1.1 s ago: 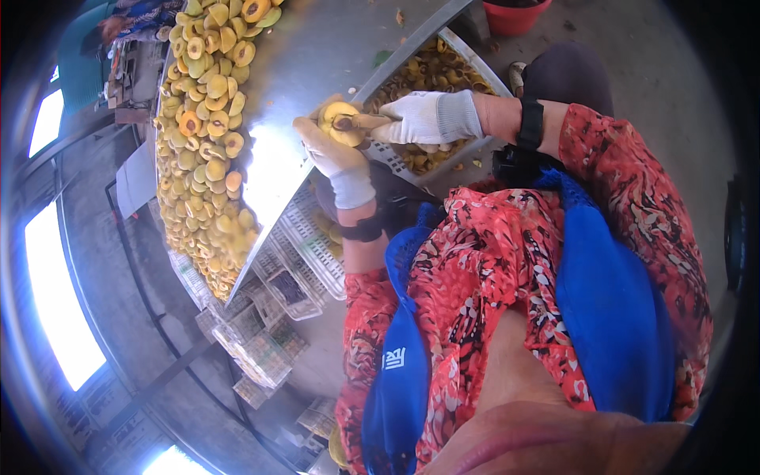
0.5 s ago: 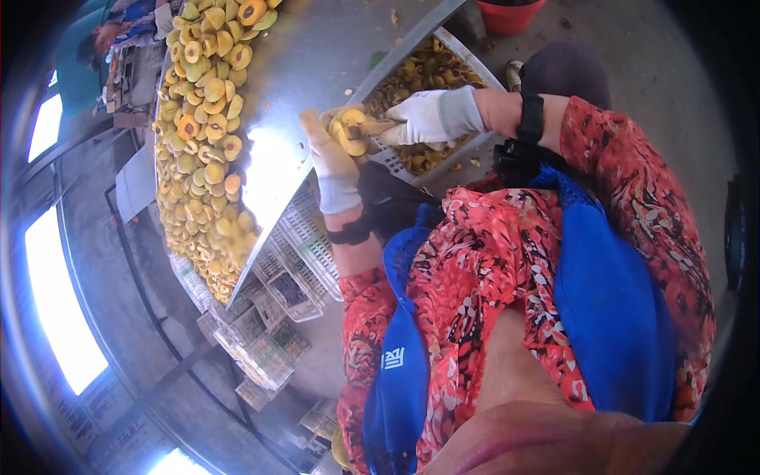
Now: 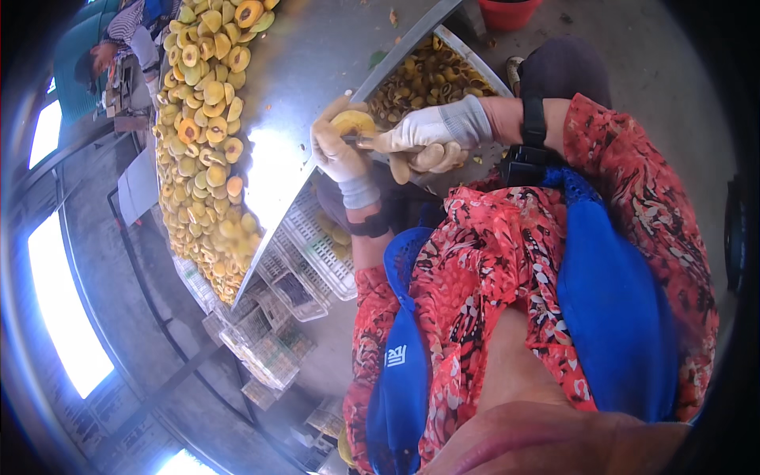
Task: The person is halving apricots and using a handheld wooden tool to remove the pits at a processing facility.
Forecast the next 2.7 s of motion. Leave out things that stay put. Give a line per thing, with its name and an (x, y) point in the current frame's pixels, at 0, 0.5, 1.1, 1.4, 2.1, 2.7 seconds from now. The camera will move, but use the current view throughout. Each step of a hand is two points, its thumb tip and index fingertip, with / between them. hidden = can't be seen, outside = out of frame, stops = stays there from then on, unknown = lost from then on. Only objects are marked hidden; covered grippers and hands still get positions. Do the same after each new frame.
wooden-handled pitting tool: (370, 142) (389, 144) (394, 105) (383, 125) (332, 104) (348, 71)
yellow apricot half: (353, 125) (295, 204) hidden hidden hidden hidden
yellow apricot half: hidden outside outside outside (334, 90) hidden
left hand: (317, 124)/(339, 101) (271, 207)/(278, 195) outside (366, 3)/outside (316, 112)/(327, 87) (337, 106)/(340, 98)
right hand: (374, 145)/(408, 182) (391, 152)/(410, 165) (394, 110)/(394, 144) (379, 130)/(390, 163) (353, 105)/(351, 91) (357, 88)/(362, 81)

